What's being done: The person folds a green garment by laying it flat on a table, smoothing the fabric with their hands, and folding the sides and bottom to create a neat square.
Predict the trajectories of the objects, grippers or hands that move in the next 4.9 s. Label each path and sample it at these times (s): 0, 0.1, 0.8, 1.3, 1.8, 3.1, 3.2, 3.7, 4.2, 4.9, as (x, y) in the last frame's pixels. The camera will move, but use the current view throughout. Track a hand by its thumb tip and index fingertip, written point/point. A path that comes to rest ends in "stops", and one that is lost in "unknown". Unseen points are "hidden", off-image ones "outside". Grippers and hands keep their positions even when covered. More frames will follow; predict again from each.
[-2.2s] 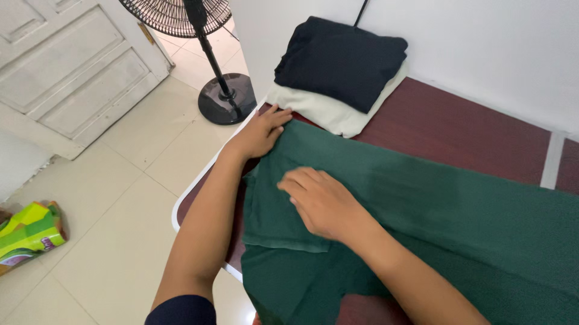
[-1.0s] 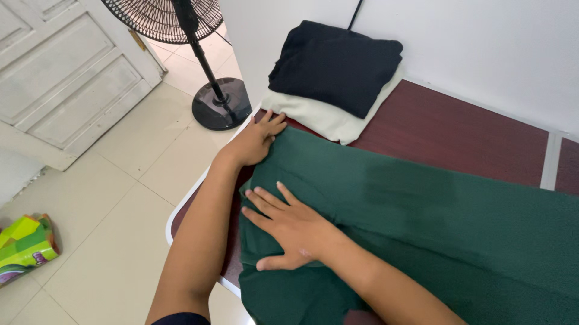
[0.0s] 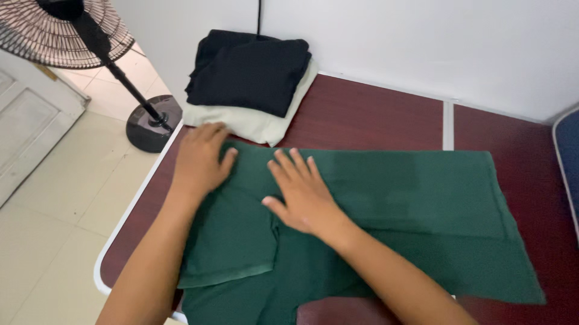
green T-shirt: (353, 217) (349, 221) (324, 218) (332, 214) (333, 215) (334, 216) (334, 217) (331, 211) (346, 223) (339, 217)
left hand: (234, 152)/(228, 130) (256, 172)/(251, 139) (260, 172)/(252, 138) (258, 170)/(251, 134) (258, 171)/(251, 135) (259, 170)/(251, 135) (259, 170)/(251, 136) (261, 166)/(240, 128) (350, 195)/(350, 149) (310, 185)/(309, 146)
right hand: (265, 201)/(270, 163) (283, 189)/(291, 151) (447, 185)/(467, 156) (403, 214)/(409, 173) (447, 189)/(473, 158) (466, 182)/(492, 150) (440, 192)/(459, 156) (439, 185)/(459, 155) (341, 192)/(345, 154) (405, 187)/(416, 151)

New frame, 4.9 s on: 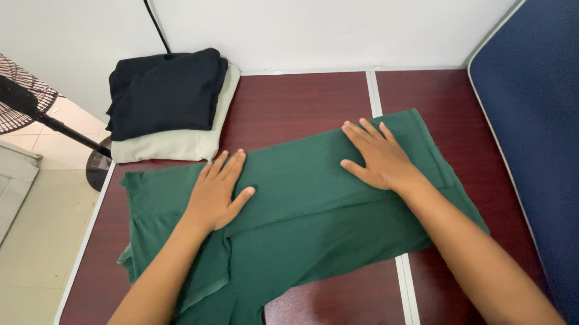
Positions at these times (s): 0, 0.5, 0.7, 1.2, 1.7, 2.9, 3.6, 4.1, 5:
green T-shirt: (289, 212) (285, 211) (287, 210) (286, 212) (286, 213) (260, 220) (273, 198) (287, 198) (281, 197)
left hand: (251, 190)/(241, 153) (233, 201)/(223, 166) (228, 199)/(214, 164) (206, 192)/(184, 163) (168, 202)/(141, 176) outside/(175, 323) (170, 224)/(144, 196) (224, 209)/(217, 191) (213, 183)/(196, 166)
right hand: (344, 164)/(345, 127) (358, 158)/(363, 121) (363, 155)/(369, 117) (339, 157)/(352, 123) (376, 148)/(387, 111) (236, 312)/(229, 312) (355, 231)/(350, 204) (447, 231)/(444, 216) (418, 144)/(433, 129)

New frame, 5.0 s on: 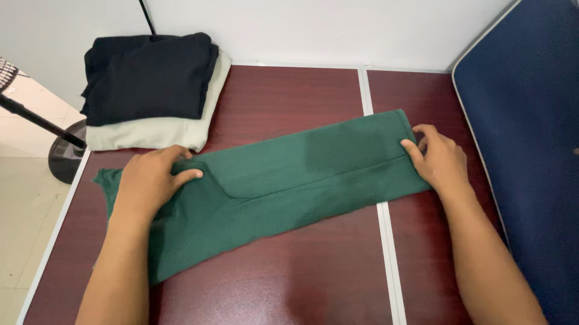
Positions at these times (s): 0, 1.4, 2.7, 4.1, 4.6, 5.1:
green T-shirt: (271, 190) (280, 183) (281, 182) (274, 181) (279, 181) (290, 176)
left hand: (202, 174)/(184, 155) (152, 202)/(134, 187) (136, 195)/(136, 191) (206, 176)/(203, 151) (222, 173)/(220, 148) (234, 171)/(228, 146)
right hand: (404, 143)/(417, 129) (209, 187)/(207, 169) (209, 189)/(207, 186) (238, 237)/(230, 188) (379, 164)/(381, 132) (414, 158)/(414, 138)

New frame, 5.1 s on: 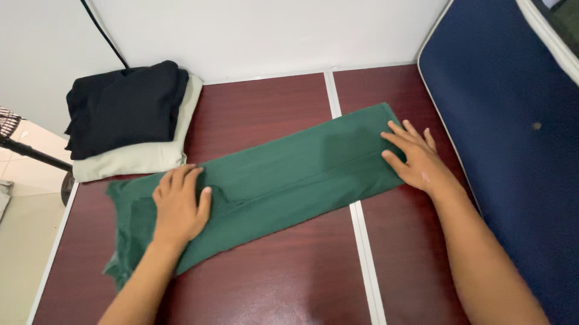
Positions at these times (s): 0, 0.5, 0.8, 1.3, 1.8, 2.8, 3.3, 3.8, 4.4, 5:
left hand: (206, 189)/(198, 167) (327, 178)/(329, 169) (362, 175)/(359, 166) (362, 164)/(358, 164) (357, 152)/(357, 150) (382, 161)/(373, 148) (392, 162)/(389, 160) (400, 166)/(394, 165) (378, 164)/(371, 157) (366, 153)/(355, 152)
right hand: (384, 155)/(383, 136) (407, 161)/(412, 148) (406, 161)/(421, 165) (403, 163)/(417, 165) (413, 141)/(411, 158) (405, 155)/(406, 156) (394, 172)/(396, 158) (396, 170)/(396, 153) (412, 154)/(405, 148) (406, 144)/(403, 135)

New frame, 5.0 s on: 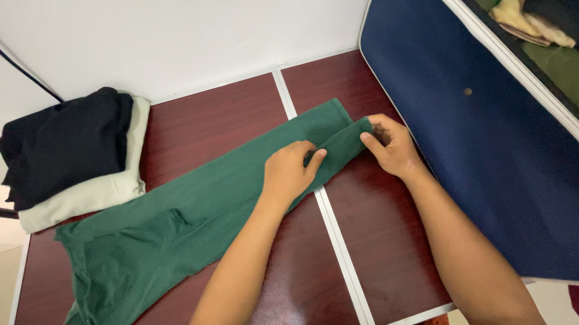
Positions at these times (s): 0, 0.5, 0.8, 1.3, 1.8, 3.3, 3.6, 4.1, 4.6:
green T-shirt: (219, 204) (215, 204) (219, 203) (220, 204) (222, 202) (215, 202) (230, 197) (230, 204) (236, 202)
left hand: (324, 151)/(314, 151) (281, 191)/(271, 178) (249, 205)/(240, 199) (229, 194)/(222, 196) (217, 218)/(204, 220) (261, 252)/(251, 205) (251, 259)/(243, 215) (160, 322)/(136, 283) (139, 241)/(123, 234)
right hand: (362, 134)/(358, 127) (357, 136)/(355, 132) (357, 136)/(355, 137) (357, 132)/(359, 122) (348, 136)/(349, 133) (276, 237)/(252, 207) (307, 203)/(290, 170) (317, 182)/(310, 154) (318, 181)/(312, 153)

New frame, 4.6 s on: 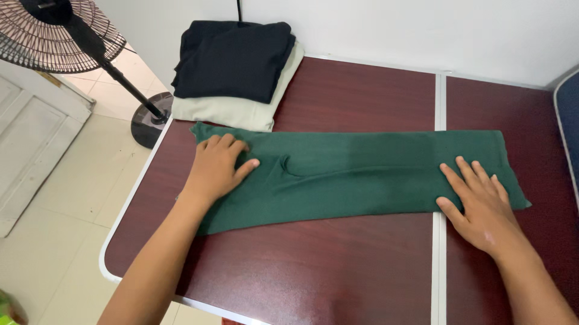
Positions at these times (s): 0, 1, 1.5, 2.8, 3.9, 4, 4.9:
green T-shirt: (348, 175) (347, 174) (344, 175) (341, 179) (338, 177) (335, 175) (353, 177)
left hand: (255, 165)/(244, 152) (225, 145)/(208, 146) (276, 166)/(272, 152) (298, 181)/(294, 174) (292, 172)/(287, 167) (292, 172)/(287, 167) (292, 204)/(286, 169)
right hand: (438, 198)/(444, 167) (436, 198)/(442, 169) (420, 197)/(427, 166) (335, 174)/(337, 174) (328, 191)/(334, 155) (347, 190)/(352, 151) (426, 178)/(443, 146)

